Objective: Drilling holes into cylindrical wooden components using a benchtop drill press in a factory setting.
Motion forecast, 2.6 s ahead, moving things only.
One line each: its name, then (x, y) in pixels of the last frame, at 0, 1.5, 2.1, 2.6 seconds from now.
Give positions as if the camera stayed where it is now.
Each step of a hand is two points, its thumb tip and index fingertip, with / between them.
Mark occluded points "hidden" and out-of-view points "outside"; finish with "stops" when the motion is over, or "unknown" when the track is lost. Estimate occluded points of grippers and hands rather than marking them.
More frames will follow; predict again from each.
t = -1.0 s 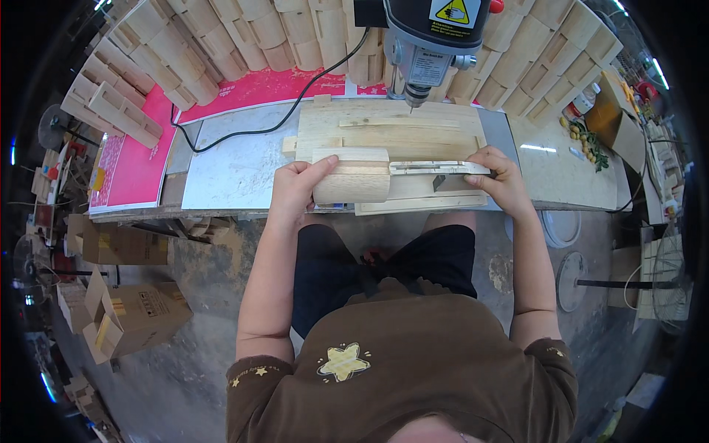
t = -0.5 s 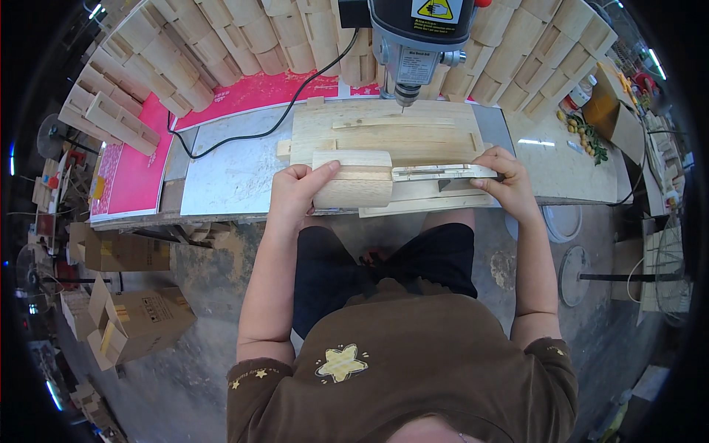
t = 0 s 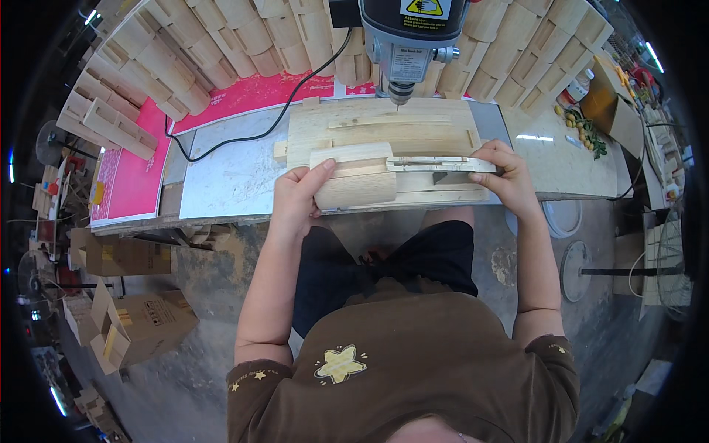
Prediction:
cylindrical wooden component with slotted flat extension: (394, 174) (405, 130) stops
drill press feed handle with red knob: hidden (474, 0) (461, 78) (470, 66)
left hand: (332, 162)/(329, 180) (365, 161)/(355, 141) unknown
right hand: (469, 180)/(470, 163) outside (464, 105)/(462, 89) (476, 65)/(473, 62)

